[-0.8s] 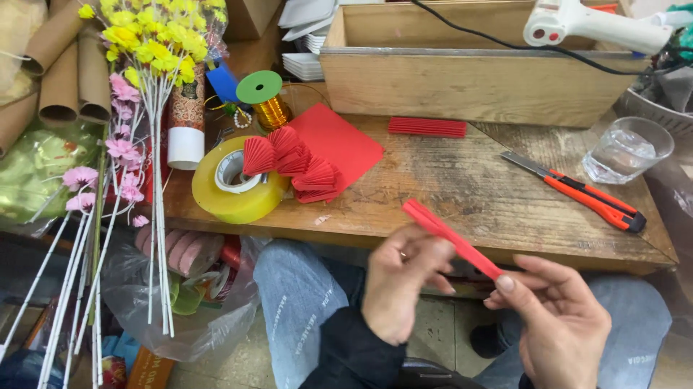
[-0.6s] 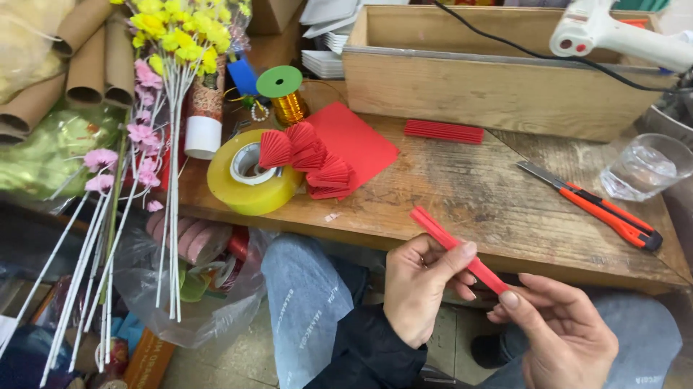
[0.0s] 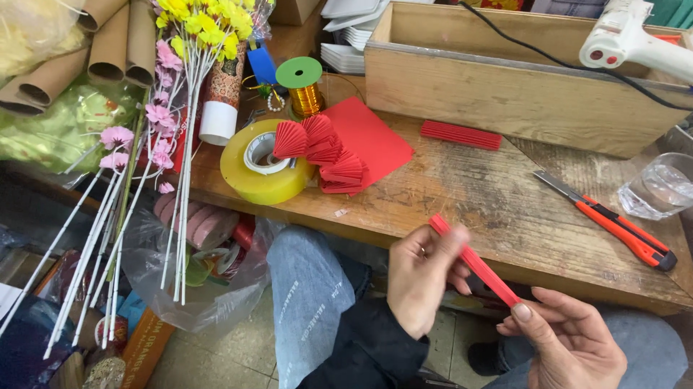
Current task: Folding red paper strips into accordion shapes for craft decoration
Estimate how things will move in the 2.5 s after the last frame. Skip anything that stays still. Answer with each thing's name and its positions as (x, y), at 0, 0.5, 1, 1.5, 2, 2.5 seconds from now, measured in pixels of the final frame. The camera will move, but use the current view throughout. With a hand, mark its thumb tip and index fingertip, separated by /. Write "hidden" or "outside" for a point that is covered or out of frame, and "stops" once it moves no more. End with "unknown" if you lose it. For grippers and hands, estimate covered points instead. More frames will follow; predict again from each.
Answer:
red accordion-folded paper strip: (478, 265) (458, 265) (457, 297) (452, 274) (460, 257) (448, 270)
left hand: (463, 229)/(468, 241) (461, 229)/(455, 240) (475, 247)/(468, 252) (469, 227)/(450, 236) (469, 275)/(466, 260) (442, 229)/(441, 230)
right hand: (520, 304)/(538, 291) (492, 314)/(493, 288) (452, 314)/(441, 311) (460, 341)/(437, 305) (451, 318)/(440, 292) (454, 331)/(443, 317)

